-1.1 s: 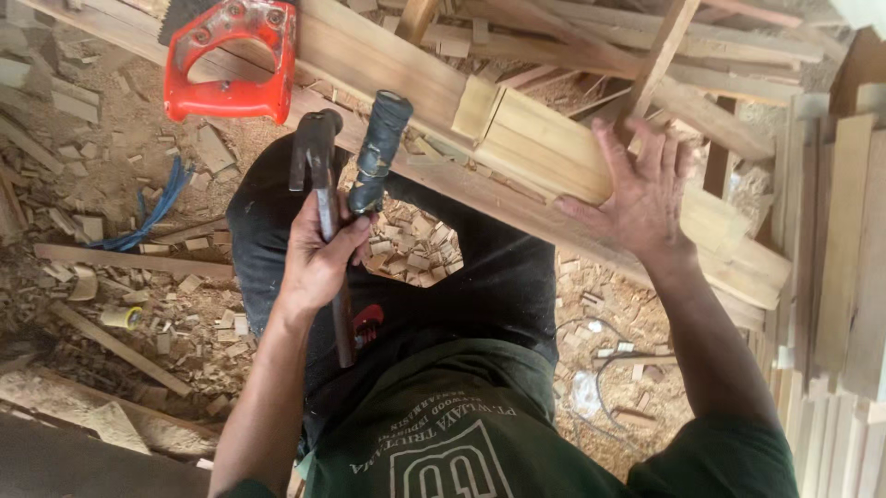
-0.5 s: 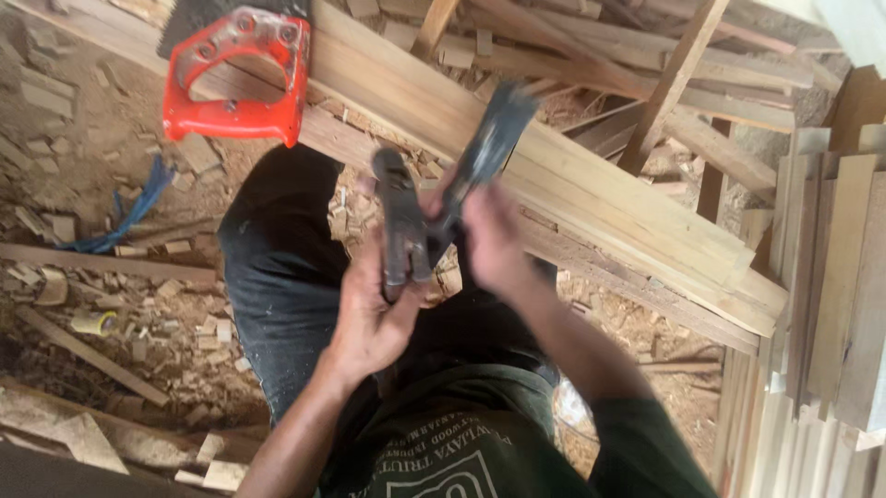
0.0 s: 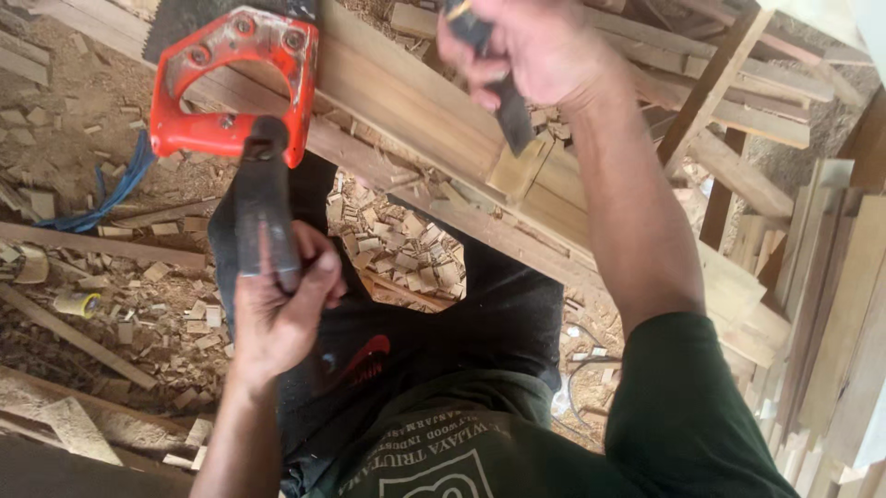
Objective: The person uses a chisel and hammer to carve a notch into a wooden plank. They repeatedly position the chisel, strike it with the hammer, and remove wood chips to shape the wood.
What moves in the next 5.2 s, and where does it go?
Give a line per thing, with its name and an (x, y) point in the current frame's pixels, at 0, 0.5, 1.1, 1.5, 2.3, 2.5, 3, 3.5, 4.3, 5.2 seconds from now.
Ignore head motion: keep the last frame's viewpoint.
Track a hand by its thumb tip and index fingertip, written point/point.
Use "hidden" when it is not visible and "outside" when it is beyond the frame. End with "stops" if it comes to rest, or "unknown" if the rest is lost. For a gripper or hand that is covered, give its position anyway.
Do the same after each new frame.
claw hammer with dark metal handle: (269, 235) (147, 151) (158, 108) outside (276, 57) (220, 45) (284, 83) (304, 102) (207, 171) (230, 239)
chisel with dark taped handle: (487, 62) (494, 63) (507, 72) (453, 38) (455, 43) outside (450, 100) (468, 113) (461, 125) (636, 106)
left hand: (330, 261)/(312, 258) (182, 119)/(182, 144) outside/(199, 50) outside (284, 52)/outside (254, 61)/(245, 24) (274, 96)/(265, 55) (294, 118)/(274, 28) (274, 128)/(254, 146) (276, 253)/(257, 252)
right hand: outside/(473, 39) (459, 4)/(440, 41) (477, 14)/(457, 46) (449, 16)/(412, 24) (473, 31)/(430, 27) outside (458, 75)/(416, 60) (469, 84)/(425, 68) (477, 136)/(428, 90) (618, 162)/(633, 103)

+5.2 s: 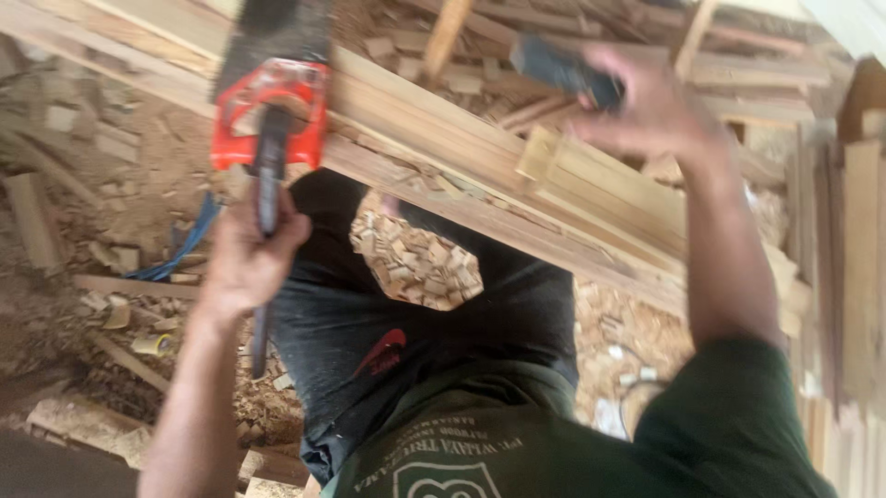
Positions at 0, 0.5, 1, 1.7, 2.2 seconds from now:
claw hammer with dark metal handle: (269, 208) (324, 232) (350, 240) (353, 261) (357, 282)
chisel with dark taped handle: (581, 80) (556, 113) (542, 155) (548, 139) (559, 120)
left hand: (303, 220)/(288, 218) (348, 239)/(340, 223) (370, 254)/(362, 231) (377, 270)/(365, 255) (374, 292)/(364, 249)
right hand: (574, 126)/(582, 81) (546, 158)/(558, 121) (540, 202)/(552, 144) (551, 173)/(561, 136) (550, 145)/(576, 125)

